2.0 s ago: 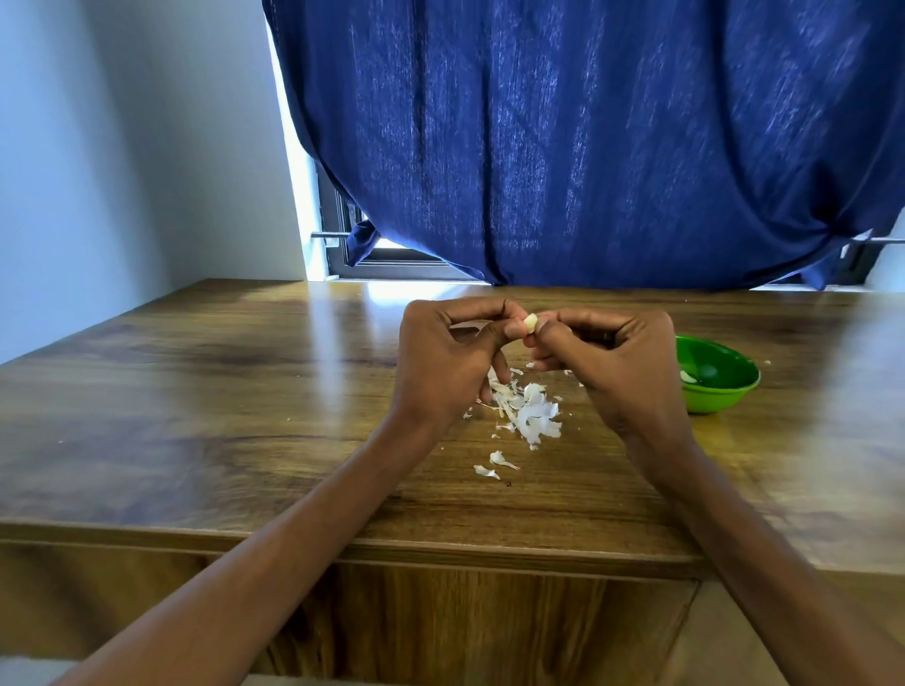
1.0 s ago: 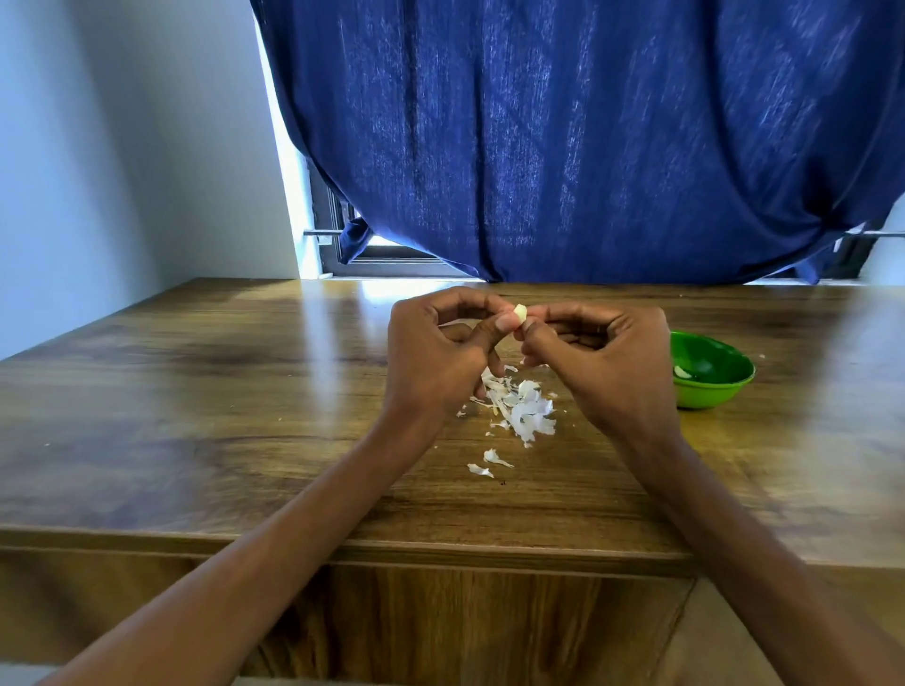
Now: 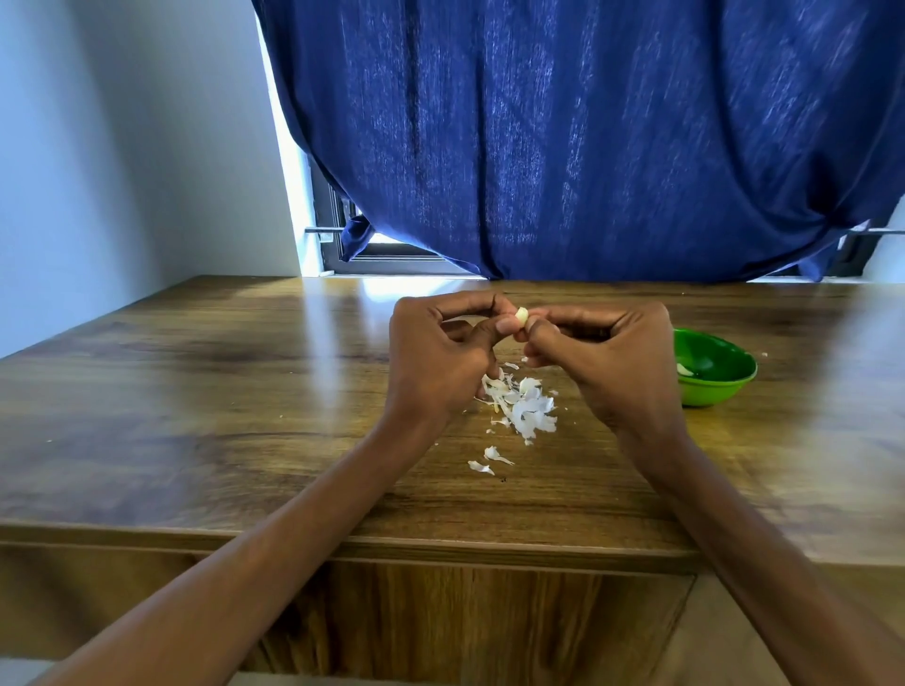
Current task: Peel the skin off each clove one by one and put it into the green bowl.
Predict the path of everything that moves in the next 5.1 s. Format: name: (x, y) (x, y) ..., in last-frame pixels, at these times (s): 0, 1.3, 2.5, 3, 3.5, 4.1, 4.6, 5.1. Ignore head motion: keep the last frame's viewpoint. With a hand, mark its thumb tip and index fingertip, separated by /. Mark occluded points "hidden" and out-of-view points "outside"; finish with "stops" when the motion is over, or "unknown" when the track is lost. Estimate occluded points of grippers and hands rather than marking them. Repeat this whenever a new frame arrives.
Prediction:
left hand: (509, 321)/(509, 318) (512, 311)/(512, 304) (507, 306)/(528, 295) (512, 309)/(515, 305) (508, 304)/(510, 300) (522, 312)/(516, 305) (512, 313)/(512, 311) (502, 307)/(510, 295)

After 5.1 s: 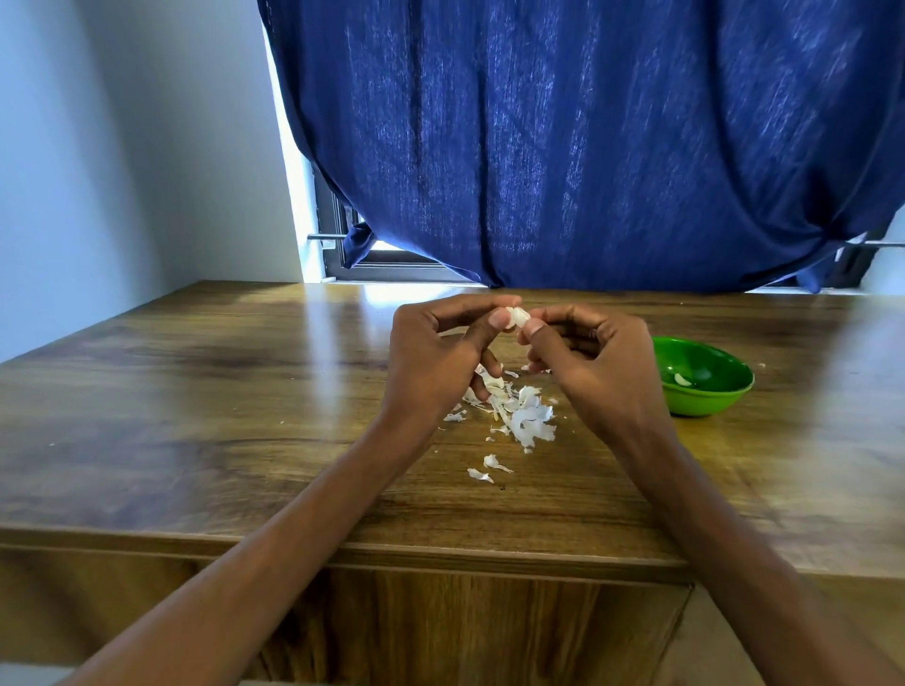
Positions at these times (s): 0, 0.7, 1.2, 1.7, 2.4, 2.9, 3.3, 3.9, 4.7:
small pale garlic clove: (518, 317) (519, 318) (521, 321) (524, 320) (522, 317) (517, 317) (520, 324) (501, 310) (503, 314)
right hand: (528, 323)/(521, 319) (521, 326)/(525, 308) (527, 327)/(529, 312) (528, 322)/(523, 319) (520, 323)/(520, 303) (520, 322)/(527, 303) (525, 326)/(531, 321) (515, 340)/(516, 333) (528, 349)/(522, 328)

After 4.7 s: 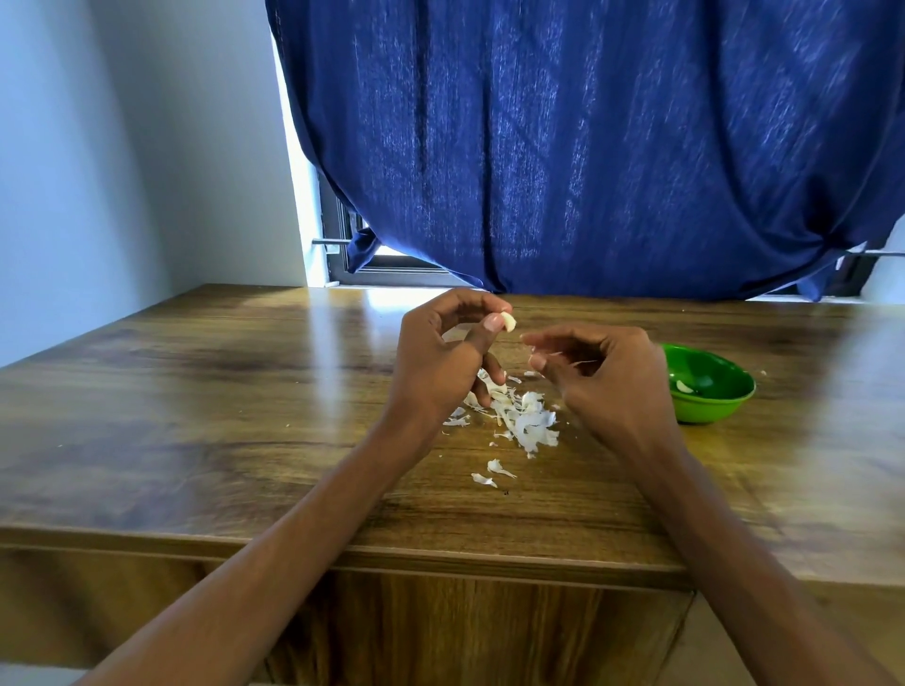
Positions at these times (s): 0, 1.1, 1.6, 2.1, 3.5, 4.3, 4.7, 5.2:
small pale garlic clove: (508, 321) (523, 334) (517, 329) (518, 342) (508, 333) (502, 332) (506, 330) (515, 341)
left hand: (496, 321)/(504, 319) (510, 326)/(523, 323) (506, 320)/(507, 317) (507, 333)/(523, 324) (502, 319)/(501, 303) (493, 319)/(496, 303) (494, 321)/(492, 309) (508, 326)/(501, 316)
right hand: (531, 355)/(526, 335) (531, 341)/(531, 331) (522, 339)/(519, 328) (529, 345)/(527, 337) (523, 337)/(517, 336) (536, 353)/(519, 333) (549, 351)/(510, 327) (518, 347)/(518, 325)

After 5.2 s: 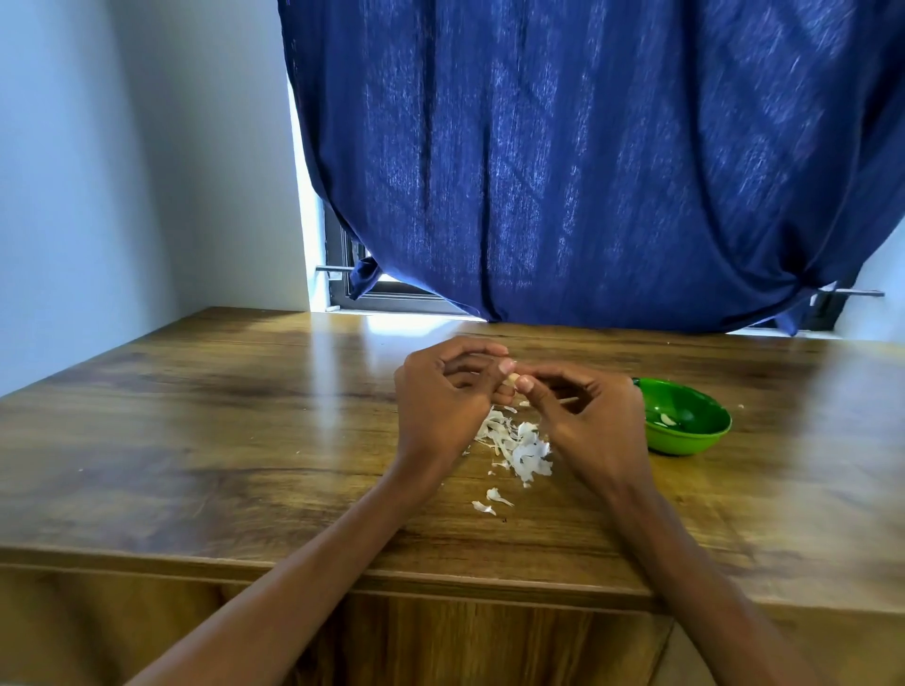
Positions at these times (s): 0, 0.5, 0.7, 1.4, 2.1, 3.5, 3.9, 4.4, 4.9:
small pale garlic clove: (513, 378) (637, 366) (662, 391) (653, 401) (643, 411) stops
slender garlic clove with papery skin: hidden hidden hidden (507, 407) (510, 385) (495, 390) stops
left hand: (506, 363)/(500, 353) (465, 360)/(485, 339) (441, 368)/(464, 334) (447, 342)/(457, 348) (482, 368)/(489, 362) (490, 385)/(499, 380) (508, 386)/(497, 379) (488, 383)/(494, 380) (477, 380)/(495, 375)
right hand: (516, 383)/(517, 366) (642, 370)/(636, 360) (673, 390)/(651, 381) (502, 397)/(493, 393) (518, 391)/(513, 382) (501, 394)/(488, 380) (497, 388)/(491, 380) (497, 394)/(490, 384) (490, 392)/(491, 388)

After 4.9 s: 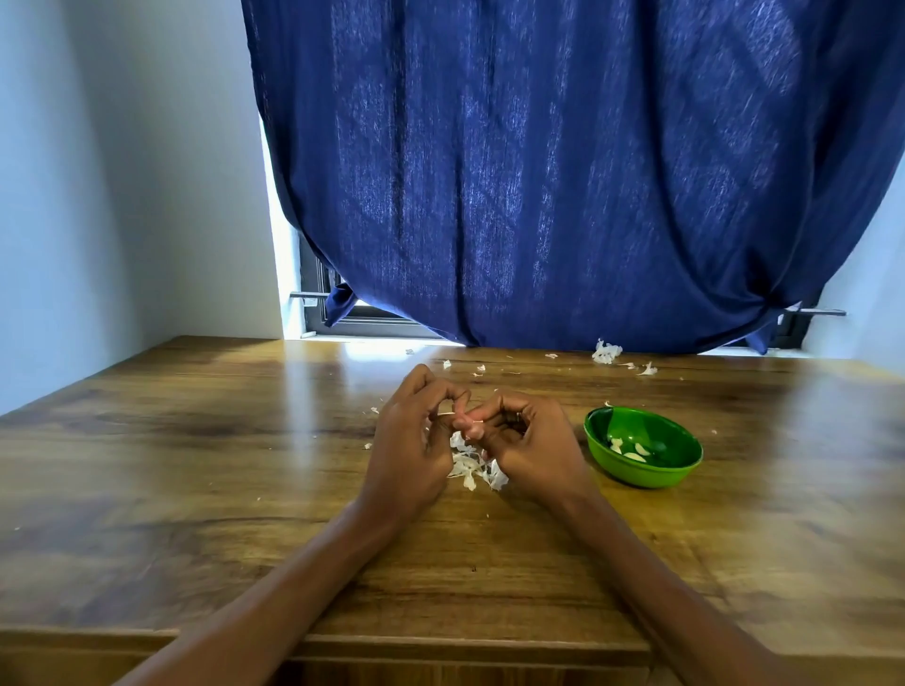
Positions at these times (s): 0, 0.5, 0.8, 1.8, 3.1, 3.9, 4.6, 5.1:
slender garlic clove with papery skin: (467, 421) (459, 408) (459, 414) (479, 393) (467, 416) (460, 426) (466, 424) (483, 412)
left hand: (446, 418)/(464, 413) (441, 393)/(457, 392) (443, 399)/(459, 397) (461, 398)/(466, 420) (452, 405)/(452, 390) (451, 422)/(464, 407) (439, 426)/(453, 424) (437, 411)/(467, 392)
right hand: (460, 429)/(461, 426) (459, 416)/(453, 402) (461, 421)/(456, 399) (478, 405)/(483, 383) (460, 424)/(456, 408) (469, 432)/(450, 412) (471, 428)/(455, 418) (486, 419)/(472, 422)

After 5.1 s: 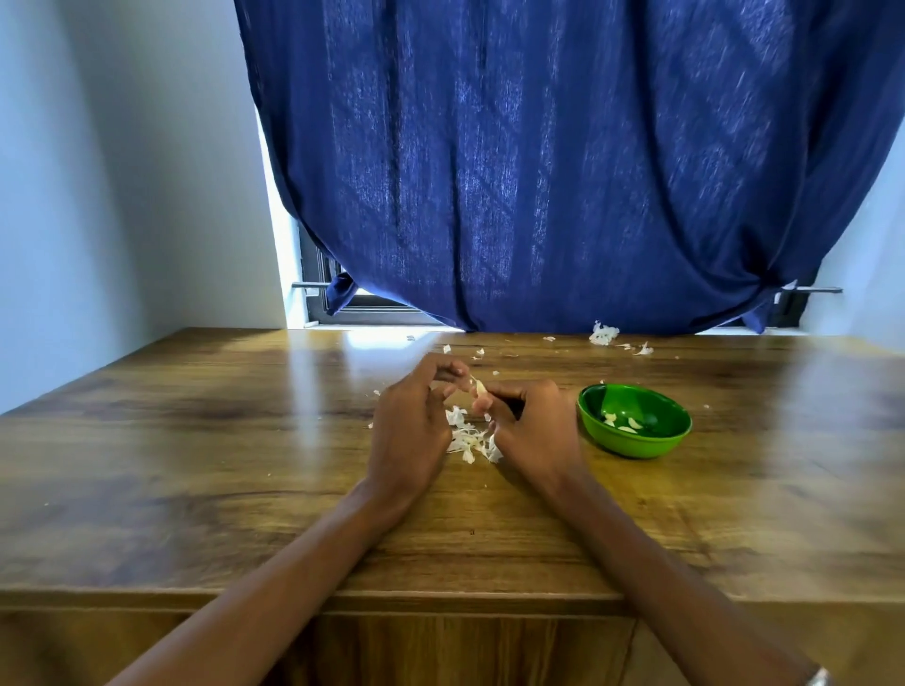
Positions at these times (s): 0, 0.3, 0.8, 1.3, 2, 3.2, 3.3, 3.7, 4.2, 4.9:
slender garlic clove with papery skin: (479, 389) (475, 384) (473, 390) (469, 388) (474, 395) (471, 387) (472, 383) (469, 390) (463, 395) (458, 391)
left hand: (435, 389)/(463, 369) (461, 381)/(473, 374) (467, 378)/(465, 373) (467, 376)/(471, 370) (473, 384)/(474, 373) (461, 382)/(471, 377) (464, 381)/(468, 372) (465, 379)/(465, 375) (465, 378)/(467, 379) (443, 377)/(460, 379)
right hand: (482, 396)/(469, 399) (473, 389)/(474, 382) (474, 390)/(462, 376) (469, 391)/(461, 382) (472, 391)/(460, 386) (472, 397)/(464, 385) (473, 393)/(463, 383) (467, 398)/(459, 379) (465, 403)/(459, 386) (458, 400)/(457, 382)

